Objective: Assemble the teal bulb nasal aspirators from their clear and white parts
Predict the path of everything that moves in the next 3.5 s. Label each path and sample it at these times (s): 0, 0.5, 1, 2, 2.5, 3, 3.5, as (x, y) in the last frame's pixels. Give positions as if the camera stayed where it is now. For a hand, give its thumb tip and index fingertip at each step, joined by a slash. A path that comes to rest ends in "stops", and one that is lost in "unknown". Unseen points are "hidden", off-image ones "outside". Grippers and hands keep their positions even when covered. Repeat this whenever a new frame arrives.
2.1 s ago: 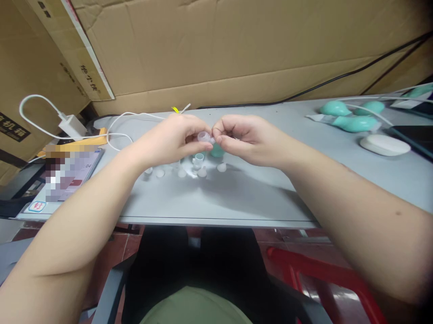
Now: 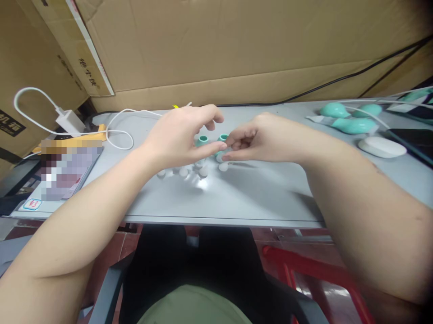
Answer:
white nozzle tip: (223, 167) (223, 167) (224, 154) (225, 119) (221, 111) (225, 109) (225, 112)
left hand: (217, 144)/(217, 128) (214, 143)/(214, 137) (222, 153)/(222, 145) (223, 111)/(219, 114) (211, 109)/(213, 109) (216, 107)/(214, 106) (213, 110)/(217, 110)
right hand: (221, 159)/(232, 157) (226, 166)/(227, 164) (229, 161)/(235, 163) (220, 122)/(231, 113) (218, 112)/(228, 111) (220, 108)/(234, 112) (219, 107)/(234, 113)

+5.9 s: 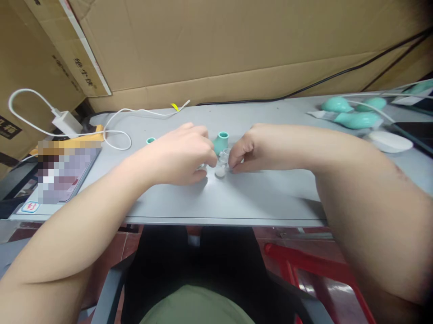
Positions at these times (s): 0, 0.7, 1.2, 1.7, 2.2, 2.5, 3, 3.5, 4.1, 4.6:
white nozzle tip: hidden (211, 134) (212, 132) (213, 124) (214, 122) (214, 120) (218, 118) (215, 115) (213, 135) (208, 152)
left hand: (199, 167)/(204, 174) (207, 137)/(200, 137) (206, 135)/(203, 141) (209, 130)/(205, 138) (206, 127)/(207, 135) (207, 126)/(206, 134) (208, 125)/(208, 132) (212, 122)/(204, 133) (207, 134)/(207, 141) (192, 169)/(193, 181)

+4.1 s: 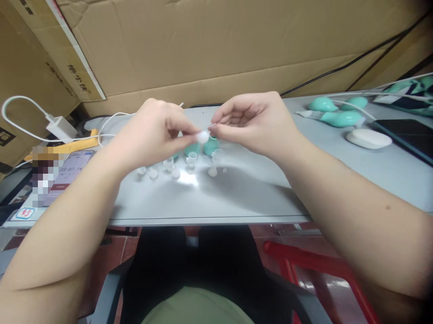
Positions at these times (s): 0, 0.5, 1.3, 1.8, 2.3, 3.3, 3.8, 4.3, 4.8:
white nozzle tip: (203, 137) (199, 153) (193, 176) stops
clear plastic cup piece: (191, 159) hidden hidden (202, 137) (203, 130) (201, 142) (202, 144) (200, 145) (197, 149)
left hand: (198, 136)/(198, 143) (185, 170)/(187, 182) (188, 156)/(188, 164) (200, 131)/(195, 135) (206, 132)/(196, 132) (211, 138)/(196, 141) (215, 138)/(198, 142) (212, 140)/(195, 141) (207, 143)/(194, 143)
right hand: (203, 133)/(213, 129) (206, 168)/(203, 179) (203, 156)/(201, 164) (189, 145)/(201, 132) (200, 130)/(208, 133) (209, 135)/(211, 141) (211, 139)/(216, 143) (201, 143)/(211, 141) (205, 144)/(212, 147)

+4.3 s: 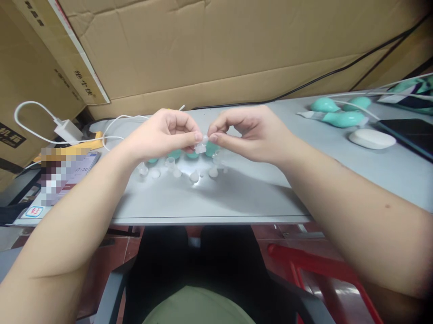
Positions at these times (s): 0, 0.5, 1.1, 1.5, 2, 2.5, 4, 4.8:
clear plastic cup piece: (200, 146) (199, 150) (192, 155) (192, 158) (192, 162) stops
white nozzle tip: (177, 173) (177, 173) (177, 173) (177, 173) (177, 173) (177, 173) (182, 142) (182, 134)
left hand: (212, 141)/(196, 142) (207, 144)/(195, 145) (191, 153)/(189, 157) (190, 163)/(192, 169) (183, 168)/(185, 168) (172, 167)/(177, 175) (179, 146)/(173, 154) (189, 144)/(176, 145)
right hand: (201, 145)/(211, 142) (206, 145)/(213, 148) (210, 156)/(214, 159) (203, 162)/(211, 167) (204, 158)/(208, 165) (202, 157)/(209, 166) (186, 139)/(190, 148) (186, 131)/(189, 137)

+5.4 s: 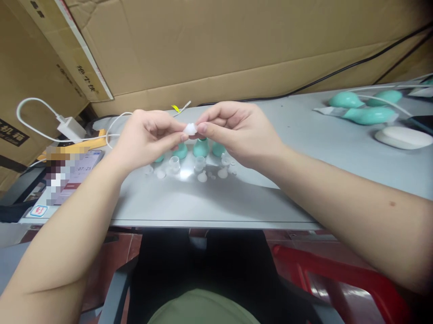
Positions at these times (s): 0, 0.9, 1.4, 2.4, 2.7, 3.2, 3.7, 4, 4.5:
white nozzle tip: (191, 129) (191, 130) (185, 149) (176, 179) stops
clear plastic cup piece: (175, 165) (175, 165) hidden hidden hidden hidden (187, 138) (189, 144) (190, 146)
left hand: (187, 137)/(190, 136) (189, 134)/(185, 138) (173, 170)/(172, 178) (167, 162)/(178, 164) (171, 157)/(176, 157) (203, 141)/(189, 140) (192, 144)/(186, 141) (191, 144)/(183, 146) (196, 145)/(187, 149)
right hand: (187, 127)/(197, 127) (185, 128)/(194, 128) (193, 162)/(182, 163) (191, 155)/(181, 152) (191, 157)/(178, 150) (191, 150)/(192, 141) (199, 135)/(199, 145) (201, 140)/(202, 149) (198, 141)/(201, 146)

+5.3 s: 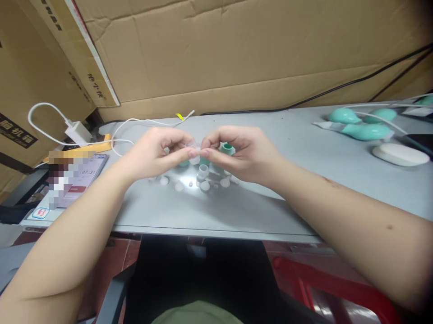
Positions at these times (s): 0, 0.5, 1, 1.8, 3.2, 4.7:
clear plastic cup piece: (195, 156) (187, 162) (184, 165) (180, 169) stops
white nozzle tip: (164, 180) (164, 180) (164, 180) (164, 180) (183, 150) (175, 186)
left hand: (198, 153)/(189, 158) (189, 159)/(185, 162) (182, 171)/(188, 171) (160, 176)/(162, 171) (188, 162)/(168, 155) (174, 194)/(176, 197)
right hand: (191, 157)/(206, 157) (195, 157)/(207, 160) (194, 163)/(202, 174) (201, 145)/(203, 156) (189, 148)/(186, 153) (175, 184)/(176, 189)

